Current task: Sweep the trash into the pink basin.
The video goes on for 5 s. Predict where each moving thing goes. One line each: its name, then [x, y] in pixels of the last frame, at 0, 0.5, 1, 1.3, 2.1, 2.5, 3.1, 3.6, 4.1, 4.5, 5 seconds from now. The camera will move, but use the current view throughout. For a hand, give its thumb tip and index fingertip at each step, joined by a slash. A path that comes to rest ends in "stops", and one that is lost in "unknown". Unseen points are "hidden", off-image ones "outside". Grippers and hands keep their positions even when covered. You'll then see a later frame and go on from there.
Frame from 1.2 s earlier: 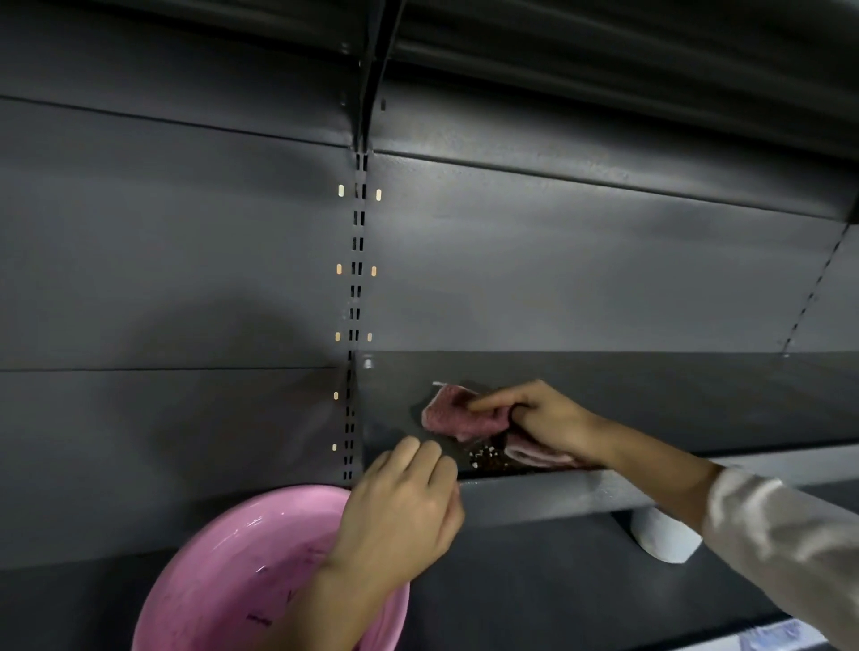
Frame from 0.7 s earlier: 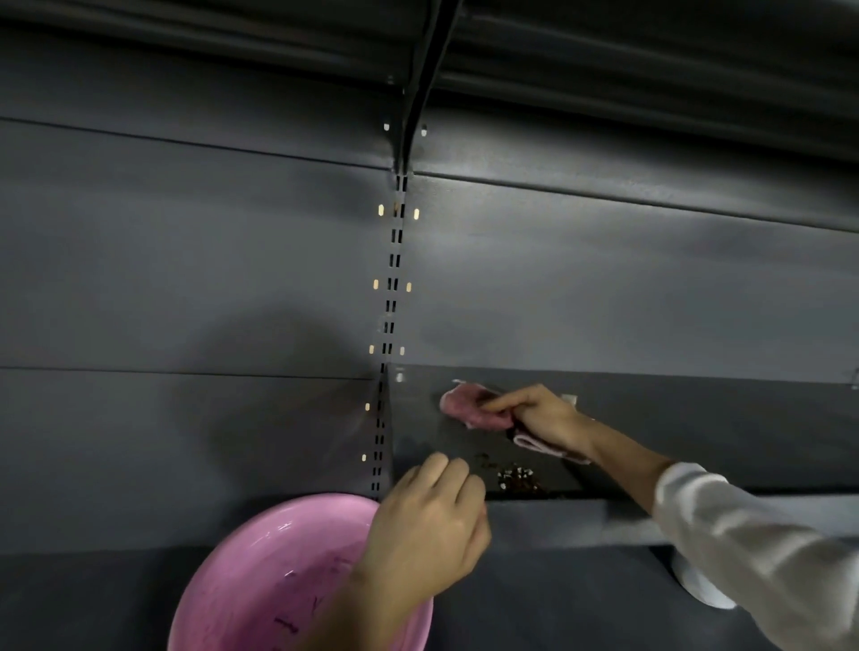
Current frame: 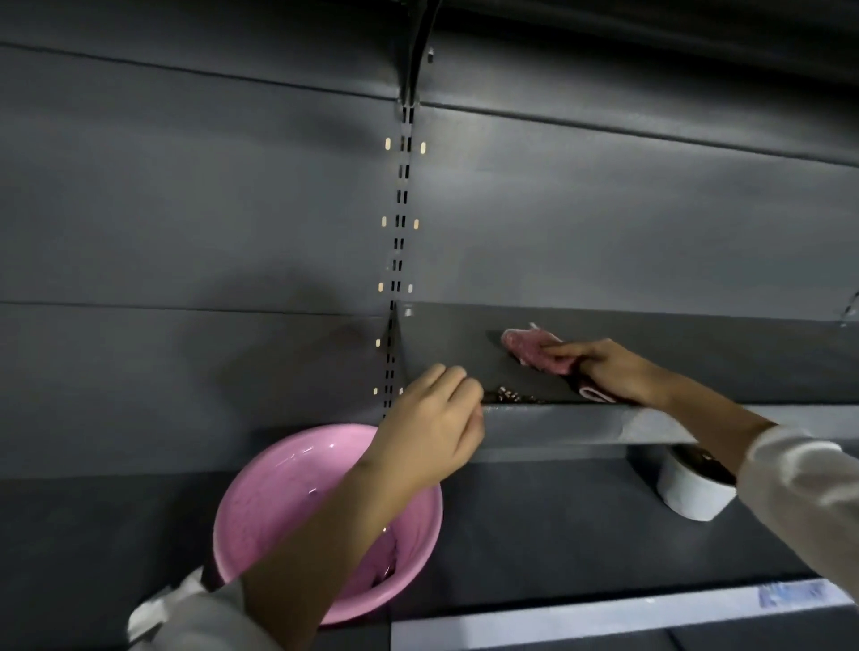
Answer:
pink rag: [548, 356] [507, 362] [507, 361] [504, 360] [412, 365] [333, 389] [500, 350] [329, 393] [582, 343] [429, 355] [286, 401]
pink plastic basin: [326, 523] [326, 523] [331, 520] [373, 481] [409, 476] [392, 483] [415, 489] [398, 495] [417, 488] [418, 487] [339, 509]
pile of dark crumbs: [510, 395] [510, 395] [510, 395] [510, 395] [451, 394] [375, 471] [382, 541] [370, 537] [387, 542] [387, 540] [306, 556]
left hand: [468, 397]/[461, 408] [270, 481]/[256, 451] [248, 531]/[233, 541] [280, 485]/[278, 486] [306, 479]/[305, 468] [285, 479]/[287, 460] [304, 481]/[308, 462] [295, 481]/[297, 464] [314, 485]/[313, 467] [310, 485]/[312, 468] [220, 513]/[231, 497]
right hand: [583, 367]/[539, 353] [542, 369]/[501, 359] [542, 368]/[504, 359] [551, 374]/[510, 362] [464, 371]/[410, 362] [383, 367]/[322, 363] [529, 362]/[486, 339] [372, 368]/[320, 360] [601, 340]/[569, 326] [470, 368]/[422, 348] [322, 390]/[269, 381]

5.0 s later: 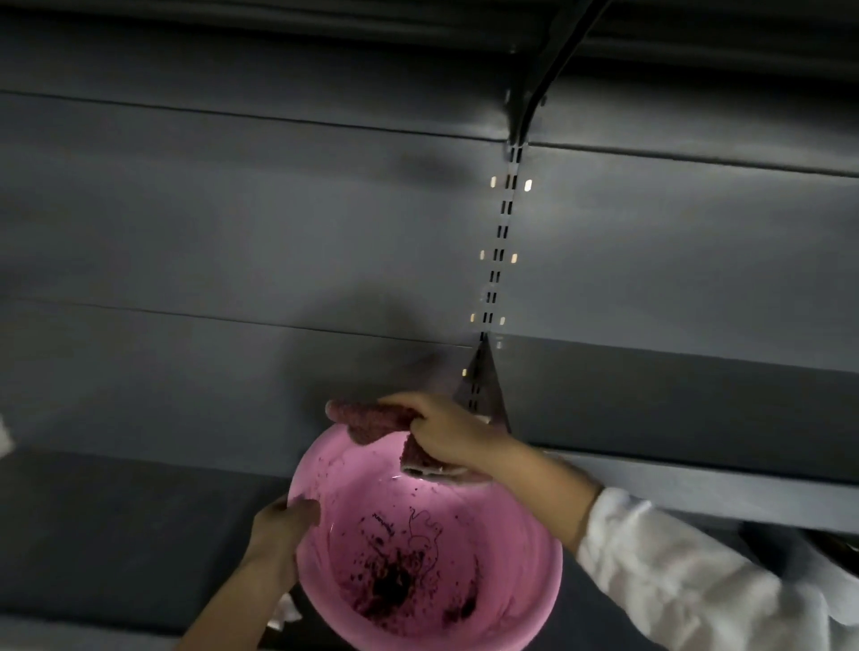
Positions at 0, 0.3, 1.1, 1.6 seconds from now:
pink rag: [387, 424] [383, 484] [407, 524] [402, 559]
pink plastic basin: [425, 540] [379, 555] stops
pile of dark crumbs: [391, 583] [354, 603] [353, 590] [355, 594]
left hand: [316, 524]/[326, 509] [278, 562]/[286, 552] [288, 553]/[293, 553] [288, 545]/[290, 551]
right hand: [421, 418]/[372, 403] [413, 491]/[375, 464] [416, 525]/[412, 504] [399, 554]/[392, 550]

